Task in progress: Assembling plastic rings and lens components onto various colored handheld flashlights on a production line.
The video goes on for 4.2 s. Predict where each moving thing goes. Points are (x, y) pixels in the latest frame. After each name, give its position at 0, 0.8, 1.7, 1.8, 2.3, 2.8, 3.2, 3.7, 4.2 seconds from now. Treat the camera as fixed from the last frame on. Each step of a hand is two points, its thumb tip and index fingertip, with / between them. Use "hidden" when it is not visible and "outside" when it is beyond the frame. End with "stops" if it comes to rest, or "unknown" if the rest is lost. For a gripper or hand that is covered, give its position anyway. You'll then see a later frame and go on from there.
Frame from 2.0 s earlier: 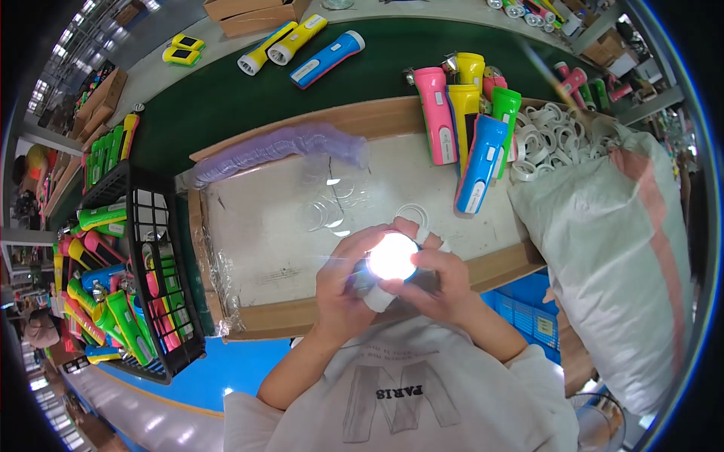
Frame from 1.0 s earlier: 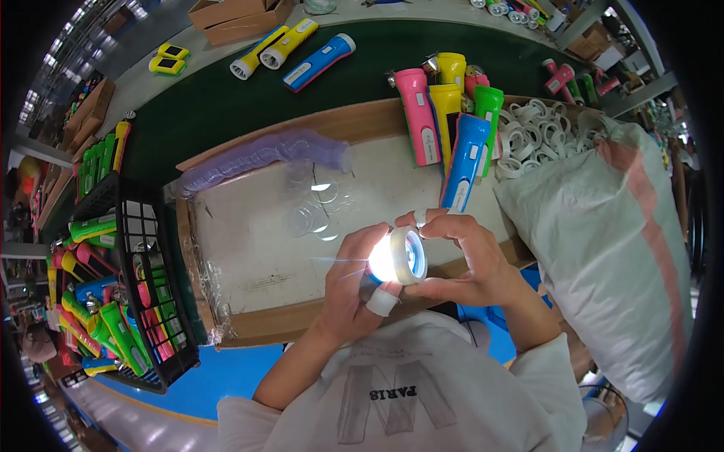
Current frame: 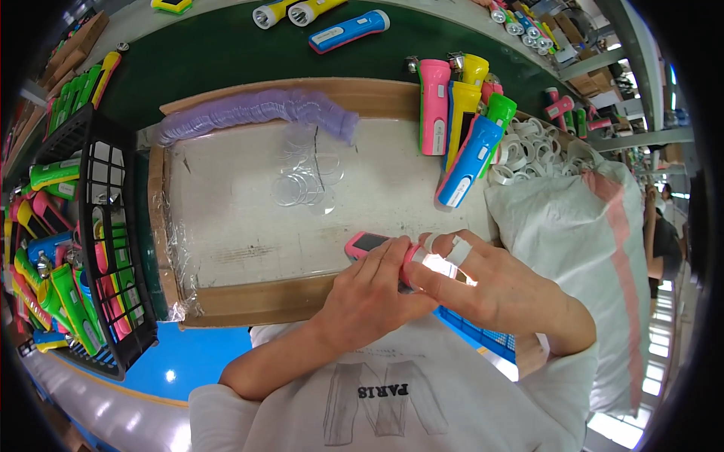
blue and pink flashlight: (387, 257) (403, 242) (404, 235) (405, 236) (410, 230) (407, 226) (407, 243) (389, 253) (393, 249)
white plastic ring: (423, 269) (431, 243) (434, 237) (436, 242) (441, 239) (436, 236) (434, 246) (428, 266) (439, 256)
left hand: (419, 291)/(429, 274) (418, 267)/(427, 253) (421, 265)/(429, 252) (414, 261)/(429, 253) (400, 251)/(430, 249) (401, 247)/(427, 239) (424, 274)/(434, 261) (422, 291)/(431, 284) (421, 278)/(435, 268)
right hand: (449, 296)/(413, 262) (428, 279)/(432, 218) (438, 267)/(427, 209) (445, 268)/(418, 221) (450, 271)/(418, 229) (435, 262)/(425, 210) (444, 276)/(422, 234) (440, 286)/(423, 240) (438, 289)/(442, 231)

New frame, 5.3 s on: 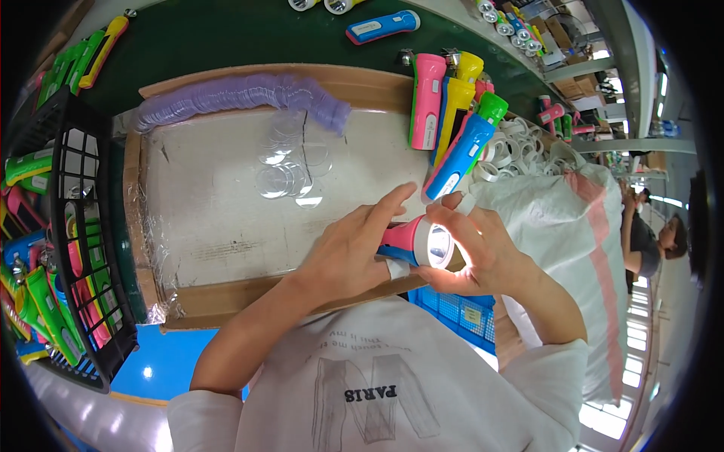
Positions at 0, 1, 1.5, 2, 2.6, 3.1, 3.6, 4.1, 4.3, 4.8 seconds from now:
blue and pink flashlight: (394, 241) (391, 240) (396, 264) (410, 261) (340, 218) (401, 304) (383, 239) (385, 246) (386, 241) (388, 238)
white plastic ring: (434, 243) (439, 219) (438, 251) (485, 266) (395, 209) (458, 280) (442, 226) (432, 244) (428, 248) (420, 246)
left hand: (402, 261)/(414, 208) (389, 265)/(379, 218) (356, 294)/(381, 241) (382, 303)/(405, 259) (334, 222)/(342, 203) (403, 331)/(418, 271) (407, 274)/(383, 195) (382, 254)/(387, 203) (381, 252)/(386, 207) (389, 253)/(392, 209)
right hand: (422, 267)/(429, 214) (431, 209)/(409, 182) (443, 241)/(426, 222) (479, 263)/(436, 228) (383, 168)/(349, 177) (434, 279)/(436, 234) (444, 253)/(407, 224) (431, 274)/(398, 242) (426, 282)/(395, 250) (392, 281)/(413, 248)

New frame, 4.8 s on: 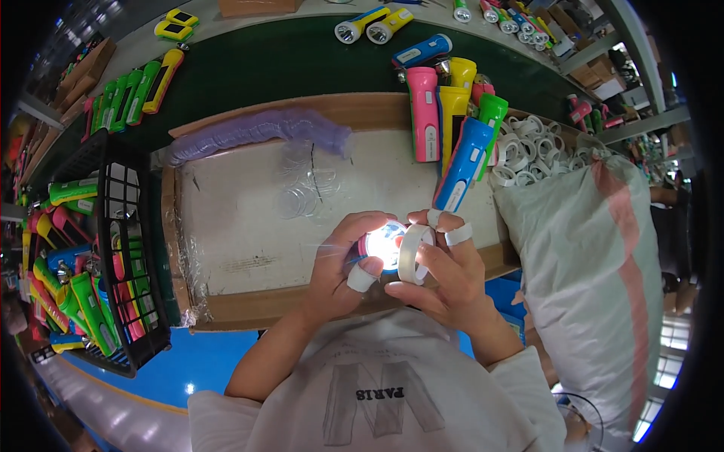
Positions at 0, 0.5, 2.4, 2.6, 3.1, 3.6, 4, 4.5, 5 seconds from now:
blue and pink flashlight: (380, 247) (386, 248) (384, 256) (392, 257) (384, 257) (394, 249) (423, 251) (386, 215) (369, 325)
white plastic ring: (415, 254) (411, 247) (424, 259) (439, 265) (423, 263) (436, 253) (458, 243) (437, 200) (422, 209)
left hand: (381, 261)/(383, 220) (376, 262)/(384, 219) (409, 288)/(421, 278) (415, 289)/(427, 279) (408, 291)/(419, 278) (409, 278)/(434, 264) (412, 262)/(419, 228) (384, 233)/(382, 212) (392, 359)/(417, 313)
right hand: (388, 289)/(409, 257) (378, 285)/(421, 240) (444, 300)/(410, 235) (437, 298)/(448, 241) (446, 294)/(415, 239) (435, 289)/(422, 230) (444, 248)/(437, 212) (423, 180)/(406, 180) (410, 323)/(392, 304)

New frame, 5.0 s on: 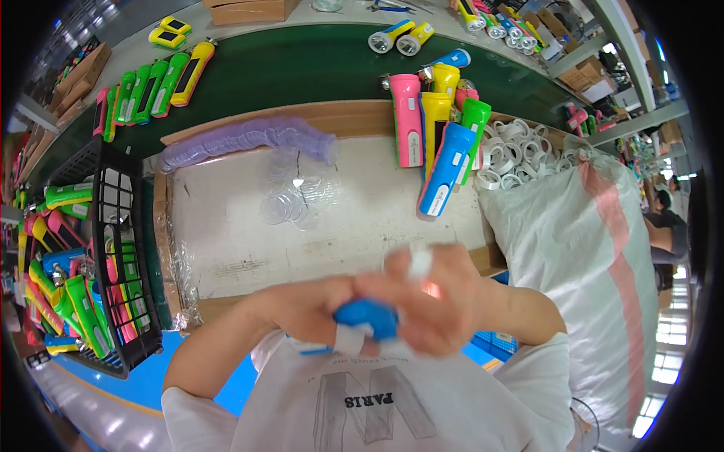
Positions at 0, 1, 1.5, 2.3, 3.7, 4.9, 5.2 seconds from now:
blue and pink flashlight: (353, 322) (328, 241) (347, 238) (380, 284) (356, 142) (309, 24) (309, 24)
white plastic ring: (407, 211) (382, 227) (390, 231) (407, 238) (371, 116) (329, 8) (329, 8)
left hand: (376, 356)/(401, 313) (328, 246)/(330, 225) (344, 242)/(356, 215) (404, 304)/(404, 280) (357, 176)/(341, 141) (334, 160)/(347, 146) (387, 166)/(387, 142)
right hand: (391, 320)/(373, 301) (362, 174)/(333, 188) (389, 197)/(361, 196) (461, 230)/(386, 184) (388, 82)/(379, 73) (458, 175)/(458, 165) (477, 183)/(484, 177)

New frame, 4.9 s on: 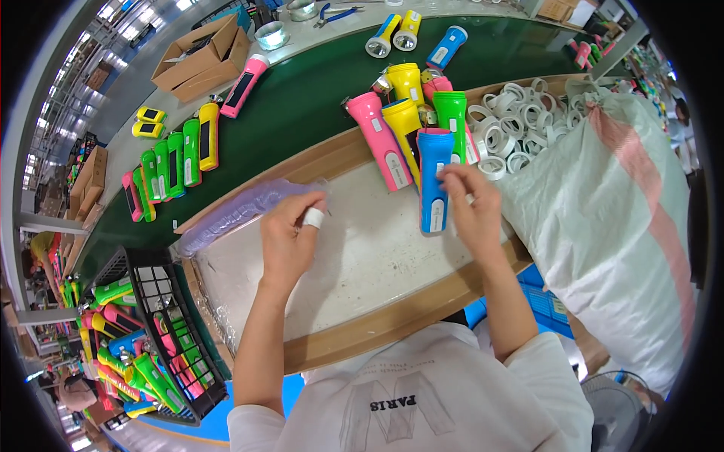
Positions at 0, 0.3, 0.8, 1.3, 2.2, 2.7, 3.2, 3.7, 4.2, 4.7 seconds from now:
pink and green flashlight: (380, 140) (380, 140) (369, 235) (353, 294) (342, 320) (334, 322) (343, 316) (356, 309) (348, 302) (351, 304)
clear plastic lens: hidden hidden hidden hidden (359, 275) (381, 265) (371, 268) (351, 307) (345, 300) (352, 299)
white plastic ring: hidden hidden hidden hidden hidden hidden hidden (461, 185) (495, 160) (331, 308)
left hand: (314, 213)/(321, 195) (374, 193)/(368, 167) (374, 254)/(353, 195) (373, 303)/(347, 252) (355, 338)/(335, 294) (340, 350)/(323, 298) (352, 334)/(328, 293) (371, 329)/(336, 290) (358, 324)/(331, 281) (368, 322)/(333, 283)
right hand: (445, 182)/(445, 168) (480, 171)/(486, 161) (416, 192)/(404, 168) (368, 293)/(340, 277) (369, 334)/(352, 320) (389, 278)/(380, 257) (379, 259)/(374, 270) (358, 286)/(358, 275) (488, 175)/(495, 173) (352, 329)/(349, 295)

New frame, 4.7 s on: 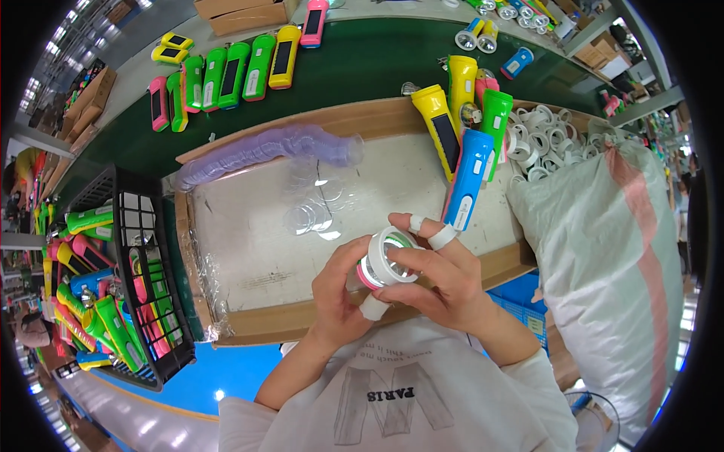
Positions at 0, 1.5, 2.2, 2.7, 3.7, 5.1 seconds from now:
pink and green flashlight: (379, 268) (389, 280) (389, 279) (392, 278) (357, 258) (367, 249)
white plastic ring: (394, 255) (410, 286) (414, 288) (418, 283) (413, 248) (431, 237)
left hand: (391, 290)/(365, 241) (411, 305)/(425, 292) (413, 307)/(419, 301) (419, 293)/(425, 257) (368, 253)/(370, 231) (378, 247)/(383, 217)
right hand: (382, 294)/(392, 252) (425, 317)/(424, 268) (428, 316)/(408, 279) (423, 305)/(416, 254) (393, 200)/(368, 206) (410, 219)/(407, 199)

